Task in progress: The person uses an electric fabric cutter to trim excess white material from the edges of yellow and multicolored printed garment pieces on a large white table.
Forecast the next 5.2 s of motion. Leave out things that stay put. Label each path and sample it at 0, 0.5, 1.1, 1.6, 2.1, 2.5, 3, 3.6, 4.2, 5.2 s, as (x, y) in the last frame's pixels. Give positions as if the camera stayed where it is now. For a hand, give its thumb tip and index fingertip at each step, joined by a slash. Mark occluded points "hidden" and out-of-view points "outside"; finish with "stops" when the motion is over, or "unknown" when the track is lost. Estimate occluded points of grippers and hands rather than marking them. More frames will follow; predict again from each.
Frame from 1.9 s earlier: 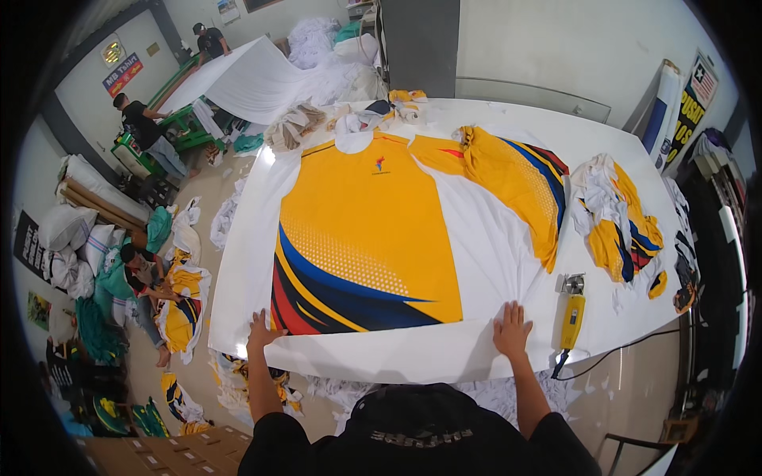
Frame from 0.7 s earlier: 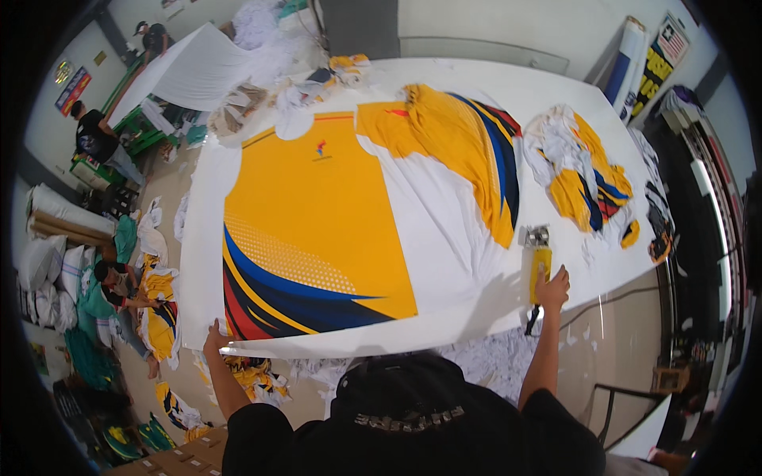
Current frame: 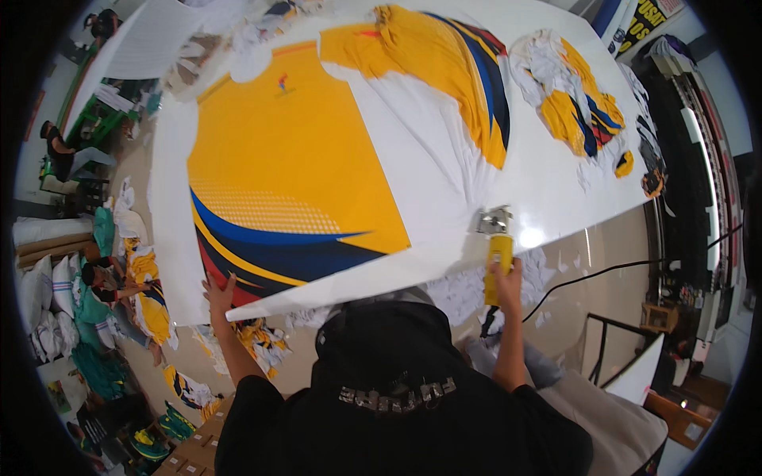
yellow electric fabric cutter: (499, 252) (440, 287) (431, 263) (408, 198) (377, 128) (360, 88) (373, 83) (362, 78) (339, 68) (333, 28)
left hand: (234, 276)/(207, 270) (239, 292)/(207, 275) (241, 293)/(208, 276) (245, 294)/(211, 277) (247, 300)/(211, 280) (250, 305)/(212, 284) (247, 309)/(209, 285) unknown
right hand: (492, 262)/(503, 260) (437, 309)/(455, 292) (427, 284)/(446, 272) (408, 221)/(425, 207) (378, 147)/(394, 133) (360, 106)/(379, 94) (382, 97)/(389, 77) (374, 91)/(379, 72) (342, 84)/(357, 66) (331, 40)/(352, 26)

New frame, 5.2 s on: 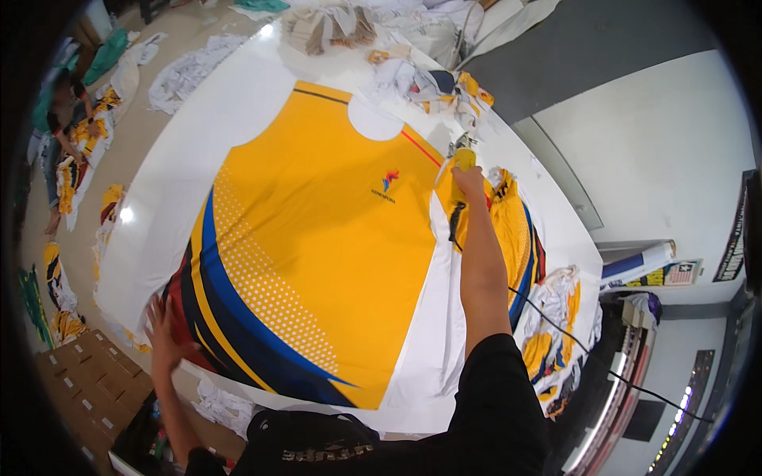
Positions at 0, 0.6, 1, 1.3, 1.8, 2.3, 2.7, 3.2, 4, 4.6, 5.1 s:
yellow electric fabric cutter: (464, 158) (421, 332) (376, 395) (377, 366) (375, 351) (368, 299) (377, 313) (358, 340) (334, 234) (276, 175) (465, 281)
yellow printed jersey front panel: (319, 250) (253, 263) (224, 287) (222, 293) (222, 293) (223, 289) (220, 286) (216, 312) (213, 306) (217, 307) (303, 224)
left hand: (197, 352)/(166, 297) (251, 354)/(228, 299) (242, 366)/(232, 310) (239, 367)/(230, 310) (241, 370)/(229, 311) (243, 370)/(230, 314) (298, 348)/(295, 294) (278, 392)/(280, 342) (280, 390)/(282, 346) (177, 296)/(149, 288) (318, 201)/(319, 167)
right hand: (454, 167)/(476, 170) (412, 350)/(431, 340) (370, 412)/(388, 399) (370, 383)/(390, 372) (368, 371)/(388, 359) (363, 321)/(383, 310) (373, 335)/(393, 322) (357, 362)/(376, 349) (330, 259)/(352, 245) (275, 178)/(279, 177) (451, 290)/(463, 287)

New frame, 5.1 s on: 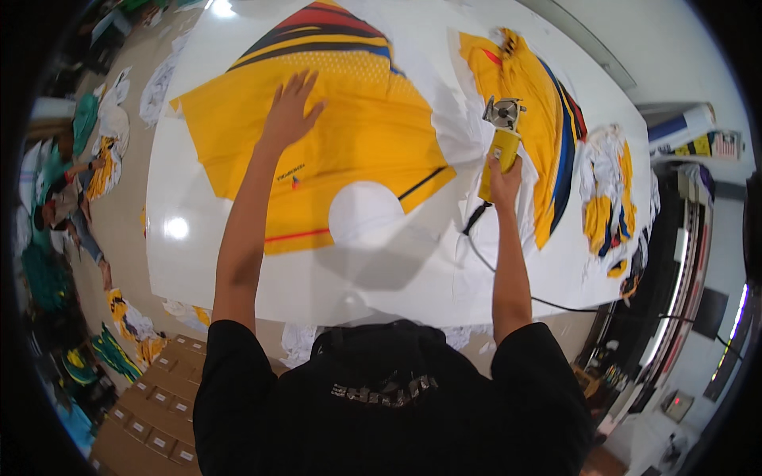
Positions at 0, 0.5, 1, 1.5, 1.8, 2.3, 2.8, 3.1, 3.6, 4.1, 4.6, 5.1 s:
yellow electric fabric cutter: (502, 145) (448, 283) (428, 252) (430, 239) (431, 226) (422, 203) (413, 192) (409, 187) (404, 182) (447, 250) (384, 296) (367, 281)
left hand: (322, 104)/(312, 75) (287, 244)/(260, 211) (306, 262)/(292, 232) (309, 271)/(295, 244) (308, 270)/(295, 243) (307, 270)/(295, 243) (304, 269)/(293, 242) (305, 269)/(293, 242) (306, 270)/(294, 242) (306, 270)/(293, 242) (314, 273)/(302, 247) (313, 273)/(302, 249)
right hand: (490, 157)/(503, 154) (448, 306)/(466, 286) (423, 274)/(444, 261) (427, 262)/(446, 248) (429, 249)/(448, 233) (428, 228)/(442, 206) (424, 216)/(434, 190) (423, 211)/(430, 183) (421, 203)/(425, 176) (454, 270)/(462, 242) (379, 317)/(400, 302) (362, 304)/(383, 290)

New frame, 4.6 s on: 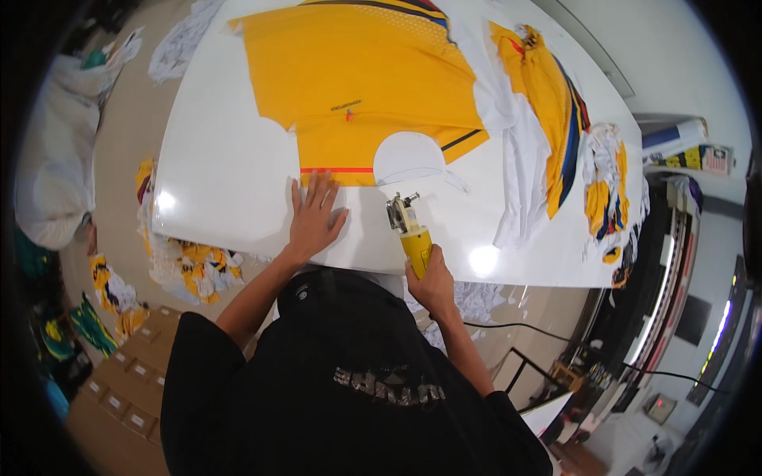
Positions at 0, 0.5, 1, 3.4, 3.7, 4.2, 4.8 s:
yellow electric fabric cutter: (414, 242) (400, 222) (396, 213) (410, 168) stops
left hand: (343, 213)/(334, 185) (343, 213)/(334, 186) (342, 215)/(336, 189) (304, 211)/(309, 186) unknown
right hand: (409, 263)/(430, 248) (394, 246)/(415, 233) (388, 234)/(411, 225) (390, 179)/(414, 191) stops

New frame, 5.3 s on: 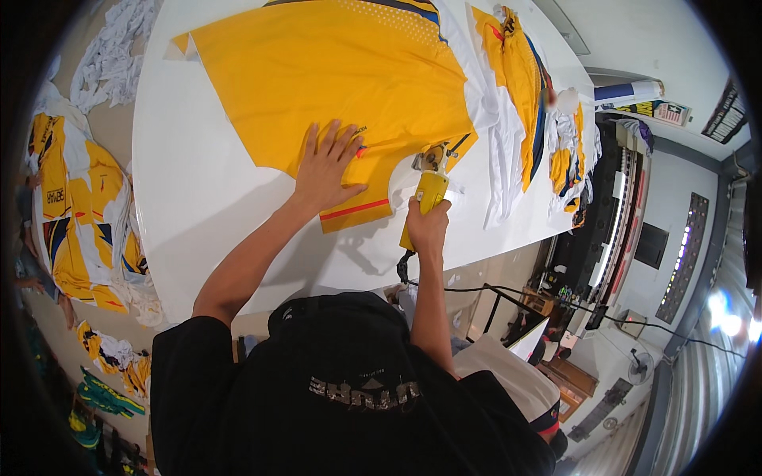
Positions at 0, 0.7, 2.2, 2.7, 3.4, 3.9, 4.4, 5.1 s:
yellow electric fabric cutter: (430, 186) (465, 257) (473, 208) (456, 198) (466, 245) (445, 256) (444, 253) (438, 244)
yellow printed jersey front panel: (336, 87) (339, 102) (297, 95) (275, 131) (290, 143) stops
white neckline fabric scrap: (407, 186) (407, 186) (407, 186) (407, 186) (447, 289) hidden hidden hidden
left hand: (362, 186)/(359, 139) (302, 231)/(303, 163) (261, 150)/(224, 135) (353, 215)/(318, 185) (436, 283)/(435, 270) (372, 261)/(354, 224) stops
right hand: (414, 199)/(433, 206) (453, 262)/(463, 266) (469, 223)/(474, 216) (453, 214)/(460, 205) (467, 262)/(475, 245) (447, 274)/(457, 256) (444, 272)/(454, 253) (439, 263)/(450, 245)

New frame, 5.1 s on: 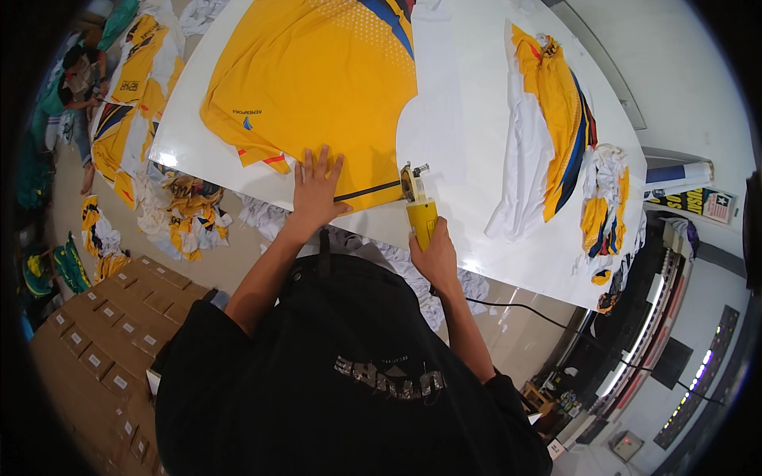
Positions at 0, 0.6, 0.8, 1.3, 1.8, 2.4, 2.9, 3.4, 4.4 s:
yellow electric fabric cutter: (420, 214) (417, 178) (415, 167) (418, 142) (425, 127) (483, 120) (456, 229) (401, 240) (373, 198)
white armhole fabric scrap: hidden hidden hidden hidden (443, 121) (445, 126) (471, 186) (441, 211) (441, 211)
left hand: (346, 210)/(341, 156) (348, 208)/(344, 161) (346, 207)/(344, 162) (349, 205)/(349, 166) (351, 201)/(348, 171) (344, 193)/(340, 168) (311, 196)/(330, 137) (384, 161)/(405, 136) unknown
right hand: (414, 236)/(435, 222) (407, 198)/(429, 192) (405, 187)/(428, 183) (403, 159)/(426, 162) (405, 140)/(431, 147) (464, 116)/(481, 134) (440, 233)/(461, 236) (382, 255)/(407, 253) (355, 214)/(379, 215)

